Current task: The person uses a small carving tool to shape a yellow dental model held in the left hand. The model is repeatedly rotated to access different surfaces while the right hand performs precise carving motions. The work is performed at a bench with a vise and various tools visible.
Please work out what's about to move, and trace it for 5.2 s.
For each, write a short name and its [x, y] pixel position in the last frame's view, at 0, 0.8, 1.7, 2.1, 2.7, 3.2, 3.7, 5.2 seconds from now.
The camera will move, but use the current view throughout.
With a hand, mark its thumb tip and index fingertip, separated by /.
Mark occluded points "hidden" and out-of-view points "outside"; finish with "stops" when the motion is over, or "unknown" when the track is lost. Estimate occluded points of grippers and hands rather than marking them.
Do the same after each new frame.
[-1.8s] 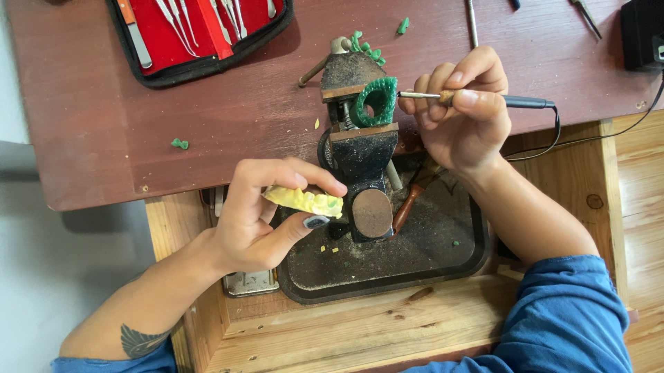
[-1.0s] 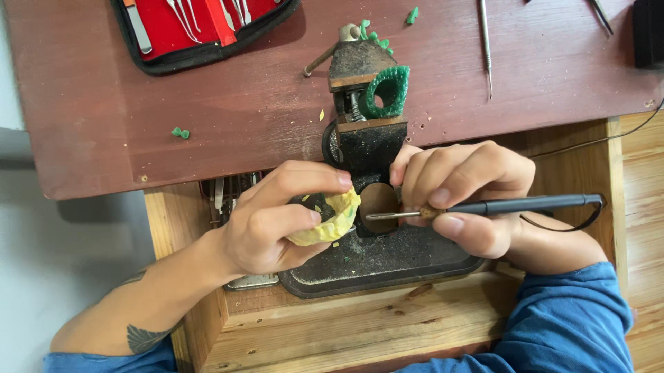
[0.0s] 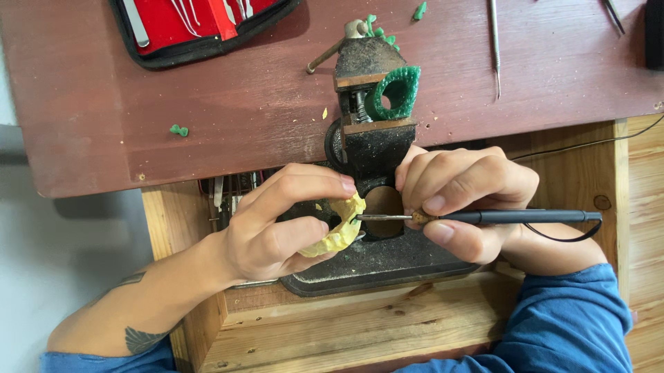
yellow dental model: [340, 231] [340, 231] [338, 215] [335, 214] [331, 214] [331, 215] [330, 216] [333, 203]
corded wax carving pen: [481, 217] [485, 214] [490, 203] [488, 207] [489, 204] [490, 203] [491, 199] [497, 94]
left hand: [333, 243]/[321, 230] [332, 243]/[319, 231] [319, 219]/[345, 187] [320, 222]/[341, 193] [320, 227]/[339, 195] [322, 230]/[339, 197] [320, 228]/[337, 196] [330, 224]/[332, 177]
right hand: [430, 229]/[437, 211] [429, 225]/[438, 206] [448, 223]/[448, 201] [441, 223]/[445, 201] [439, 220]/[448, 199] [441, 218]/[449, 196] [445, 213]/[449, 193] [478, 94]/[481, 82]

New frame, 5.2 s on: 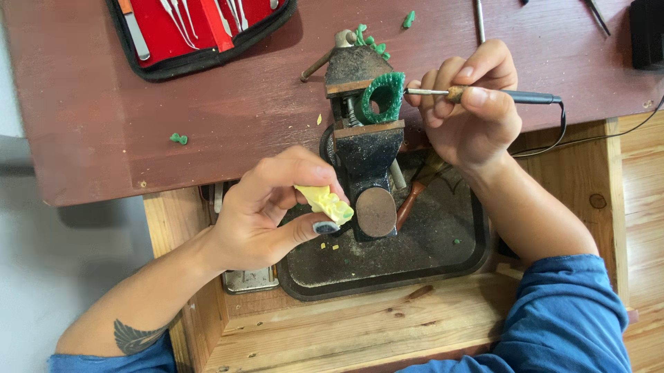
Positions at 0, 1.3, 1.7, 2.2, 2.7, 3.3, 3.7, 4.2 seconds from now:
corded wax carving pen: [482, 95] [477, 203] [474, 205] [475, 202] [475, 201] stops
left hand: [324, 224]/[324, 178] [325, 233]/[306, 190] stops
right hand: [465, 96]/[467, 84] [429, 217]/[437, 196] [428, 218]/[435, 197] [428, 215]/[437, 195] [428, 213]/[436, 193] stops

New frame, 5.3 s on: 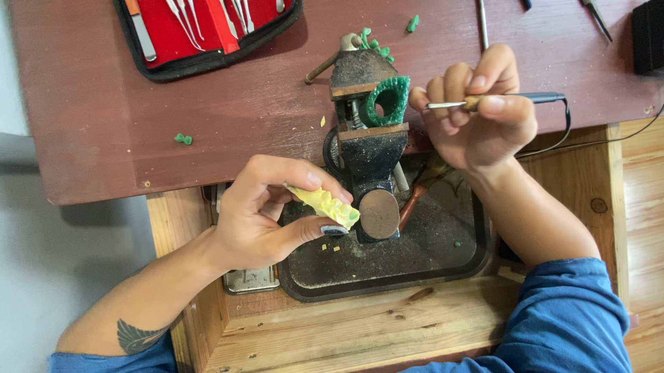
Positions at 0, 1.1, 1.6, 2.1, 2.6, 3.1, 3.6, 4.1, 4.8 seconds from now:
yellow dental model: [326, 205] [330, 205] [331, 213] stops
corded wax carving pen: [495, 100] [485, 102] [495, 117] [478, 195] [478, 194] [478, 192] [477, 198] stops
left hand: [329, 229]/[311, 183] [330, 227]/[311, 175] [323, 230]/[315, 189] [321, 232]/[322, 194] [320, 233]/[318, 197] [321, 233]/[317, 198] [320, 233]/[315, 195] stops
right hand: [485, 109]/[480, 95] [469, 106]/[470, 91] [486, 124]/[480, 110] [437, 214]/[439, 193] [432, 212]/[433, 191] stops

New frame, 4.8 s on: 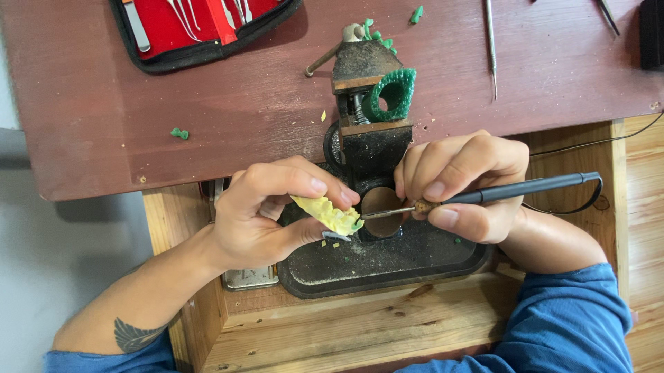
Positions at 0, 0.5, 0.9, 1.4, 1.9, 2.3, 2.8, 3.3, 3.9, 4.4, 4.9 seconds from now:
yellow dental model: [331, 216] [331, 214] [331, 213] [332, 212] [334, 213] [335, 212] [334, 213] [334, 213] [334, 213] [335, 214] [334, 200]
corded wax carving pen: [481, 196] [484, 192] [484, 190] [484, 187] [484, 184] [482, 176] [482, 178] [482, 178] [483, 178] [483, 178] [518, 112]
left hand: [321, 230]/[316, 189] [321, 229]/[316, 188] [321, 229]/[316, 186] [322, 229]/[320, 185] [323, 228]/[321, 185] [328, 226]/[329, 182] [326, 228]/[329, 183] [326, 228]/[329, 183] [326, 228]/[329, 182] [327, 228]/[331, 183] [328, 217]/[331, 170]
right hand: [434, 214]/[437, 194] [435, 212]/[440, 192] [443, 209]/[444, 188] [438, 209]/[439, 188] [441, 208]/[439, 187] [441, 204]/[436, 184] [436, 207]/[432, 185] [439, 205]/[438, 184] [438, 207]/[437, 185] [441, 204]/[440, 183] [496, 119]/[495, 103]

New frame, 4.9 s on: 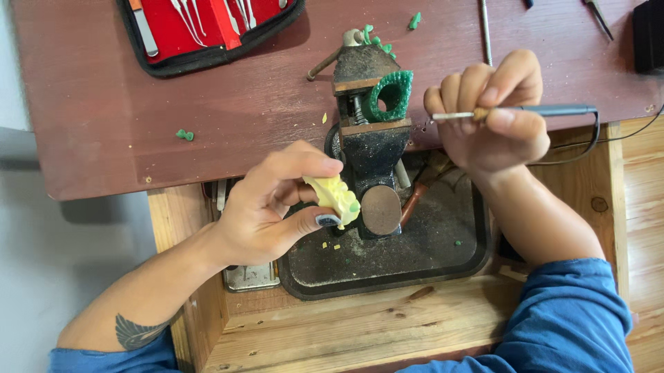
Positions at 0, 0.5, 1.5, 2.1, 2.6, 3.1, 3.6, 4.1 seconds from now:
yellow dental model: [335, 198] [337, 200] [322, 203] [317, 200] [324, 209] [328, 217] [339, 227] [338, 226]
corded wax carving pen: [513, 112] [499, 103] [492, 101] [493, 101] [493, 101] [495, 100] [473, 212] [465, 213]
left hand: [329, 215]/[332, 168] [328, 215]/[333, 171] [318, 246]/[329, 159] [289, 237]/[337, 161] [315, 246]/[337, 170] [325, 258]/[336, 177] [346, 291]/[335, 190] [347, 289]/[336, 190]
right hand: [491, 119]/[491, 104] [482, 111]/[480, 95] [473, 109]/[474, 92] [471, 106]/[474, 91] [469, 104]/[473, 92] [474, 104]/[474, 90] [440, 234]/[443, 210] [431, 232]/[437, 210]

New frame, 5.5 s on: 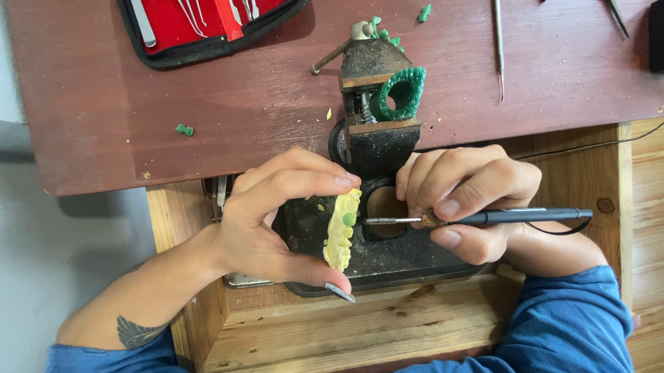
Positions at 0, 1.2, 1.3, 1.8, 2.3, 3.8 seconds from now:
yellow dental model: [341, 229] [337, 228] [337, 227] [347, 226] [348, 226] [343, 209]
left hand: [347, 291]/[343, 186] [318, 269]/[351, 186] [318, 270]/[351, 184] [346, 271]/[351, 188] [347, 272]/[350, 188] [356, 244]/[339, 200]
right hand: [438, 236]/[450, 215] [445, 225]/[450, 202] [444, 225]/[451, 202] [450, 226]/[451, 205] stops

